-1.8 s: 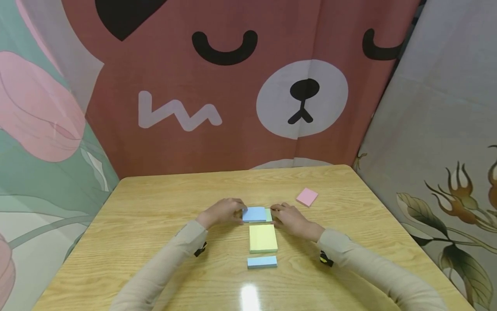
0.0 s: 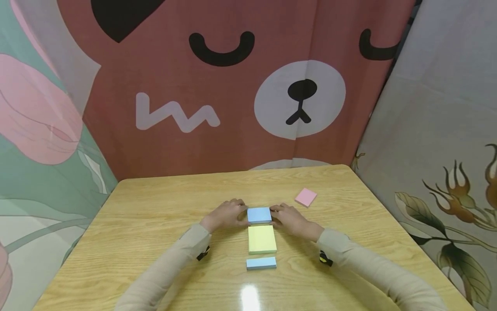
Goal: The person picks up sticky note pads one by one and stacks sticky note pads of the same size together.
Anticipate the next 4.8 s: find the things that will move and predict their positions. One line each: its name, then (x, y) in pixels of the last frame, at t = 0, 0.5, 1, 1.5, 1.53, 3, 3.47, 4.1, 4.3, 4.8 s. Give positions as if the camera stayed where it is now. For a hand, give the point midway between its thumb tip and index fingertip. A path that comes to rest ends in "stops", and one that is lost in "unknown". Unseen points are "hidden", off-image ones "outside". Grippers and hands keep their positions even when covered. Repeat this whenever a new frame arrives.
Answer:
right hand: (272, 219) (273, 219) (276, 221) (285, 215) (286, 213) (304, 202) stops

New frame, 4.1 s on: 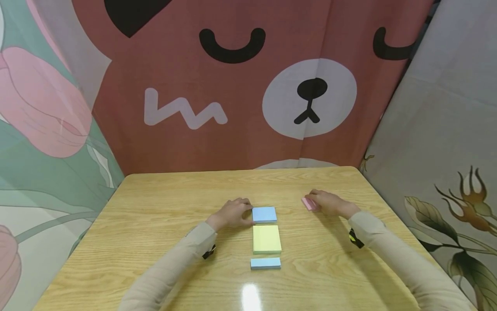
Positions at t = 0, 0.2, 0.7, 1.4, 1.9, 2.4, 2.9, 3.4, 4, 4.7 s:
pink square sticky note pad: (312, 201) (312, 201) (310, 200) (304, 202) (299, 204) (292, 204) (280, 206) (268, 207) (264, 211) (264, 213)
right hand: (313, 202) (312, 202) (311, 202) (307, 205) (300, 204) (293, 205) (281, 208) (270, 210) (264, 214) (263, 214)

